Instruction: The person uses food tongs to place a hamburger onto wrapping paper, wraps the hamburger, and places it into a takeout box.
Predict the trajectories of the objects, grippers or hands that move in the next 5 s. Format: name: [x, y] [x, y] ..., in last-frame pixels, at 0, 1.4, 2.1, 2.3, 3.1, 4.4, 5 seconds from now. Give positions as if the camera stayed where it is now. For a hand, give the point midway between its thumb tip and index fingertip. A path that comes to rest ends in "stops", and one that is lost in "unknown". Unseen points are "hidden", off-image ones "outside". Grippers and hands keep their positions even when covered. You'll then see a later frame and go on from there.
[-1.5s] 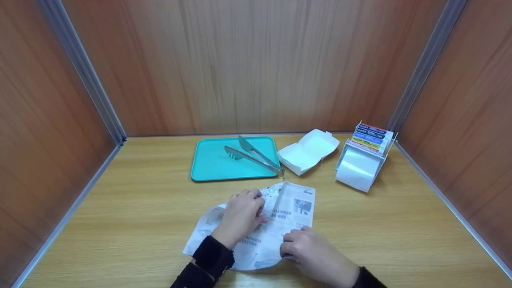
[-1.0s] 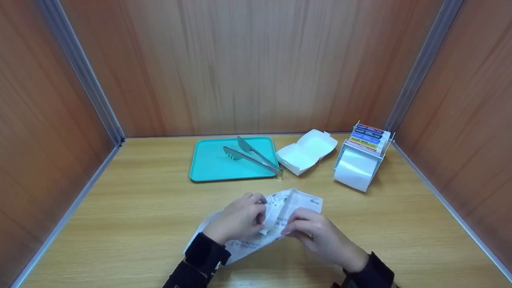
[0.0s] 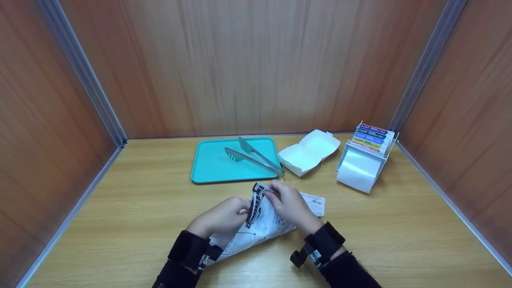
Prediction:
left hand: [253, 214] [242, 198] [263, 216] [262, 218] [265, 219] [259, 216] [259, 217]
right hand: [262, 195] [250, 215] [254, 215] [252, 211] [253, 215] [302, 205] [297, 192]

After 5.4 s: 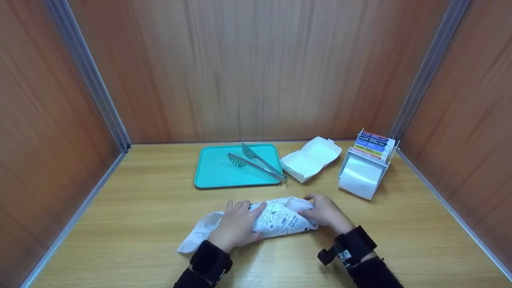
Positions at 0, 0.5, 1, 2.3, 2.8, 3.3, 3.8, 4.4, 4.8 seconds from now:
hamburger in newsprint wrapping paper: [262, 221] [264, 219] [263, 218] [266, 218] [265, 219] [266, 219] [263, 220] [253, 217] [253, 216]
left hand: [262, 220] [265, 213] [268, 214] [268, 213] [267, 213] [265, 209] [266, 210] [259, 213] [258, 215]
right hand: [298, 205] [299, 208] [298, 197] [303, 194] [300, 195] [305, 194] [289, 190] [254, 209] [260, 215]

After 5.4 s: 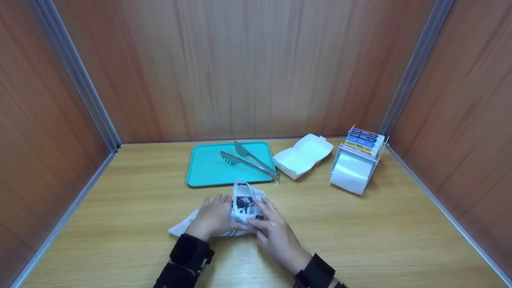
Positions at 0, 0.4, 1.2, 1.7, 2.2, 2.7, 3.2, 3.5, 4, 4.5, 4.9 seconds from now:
hamburger in newsprint wrapping paper: [244, 213] [244, 212] [254, 215] [255, 213] [254, 215] [258, 217] [255, 216] [255, 214] [249, 216] [252, 218] [253, 217]
left hand: [237, 214] [240, 214] [247, 200] [241, 187] [243, 199] [255, 206] [249, 197] [248, 196] [234, 188] [254, 207] [253, 209]
right hand: [246, 225] [247, 231] [292, 205] [293, 205] [292, 207] [290, 196] [264, 203] [262, 201] [255, 194] [256, 201] [270, 212]

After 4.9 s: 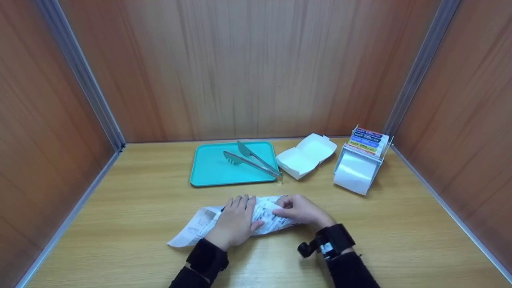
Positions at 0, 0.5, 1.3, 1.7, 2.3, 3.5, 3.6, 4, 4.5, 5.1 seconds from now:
hamburger in newsprint wrapping paper: [256, 218] [257, 215] [258, 215] [258, 215] [258, 216] [258, 215] [256, 215] [256, 216] [244, 219] [245, 219]
left hand: [256, 209] [254, 215] [256, 213] [254, 208] [255, 209] [256, 209] [255, 209] [255, 209] [251, 209] [244, 222]
right hand: [273, 213] [294, 202] [298, 206] [293, 194] [290, 206] [279, 201] [278, 200] [282, 194] [251, 204] [249, 213]

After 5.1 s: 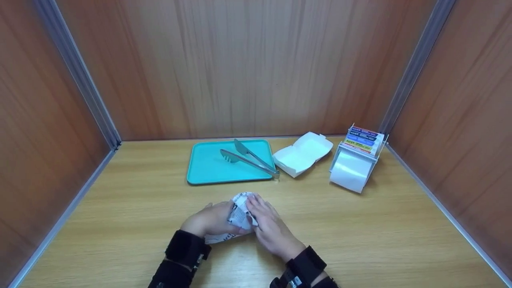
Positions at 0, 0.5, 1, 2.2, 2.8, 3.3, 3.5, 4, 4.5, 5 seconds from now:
hamburger in newsprint wrapping paper: [242, 216] [244, 218] [244, 219] [247, 219] [253, 218] [254, 217] [254, 216] [243, 208] [244, 207] [251, 208]
left hand: [241, 219] [251, 219] [238, 204] [254, 207] [256, 212] [256, 213] [256, 211] [245, 200] [243, 200] [250, 202]
right hand: [246, 210] [241, 214] [241, 216] [250, 212] [274, 200] [275, 201] [274, 196] [265, 214] [268, 213] [266, 198]

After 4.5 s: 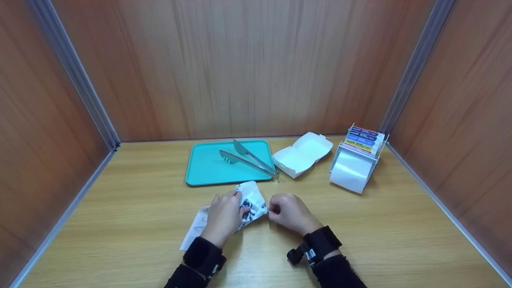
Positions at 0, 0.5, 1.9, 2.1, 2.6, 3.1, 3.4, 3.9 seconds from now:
hamburger in newsprint wrapping paper: [243, 208] [250, 209] [244, 206] [244, 206] [246, 203] [258, 203] [261, 202] [262, 202]
left hand: [242, 202] [250, 203] [196, 213] [199, 209] [217, 184] [245, 180] [263, 189] [267, 195]
right hand: [267, 214] [265, 199] [250, 202] [250, 202] [250, 202] [251, 202] [255, 202] [258, 194]

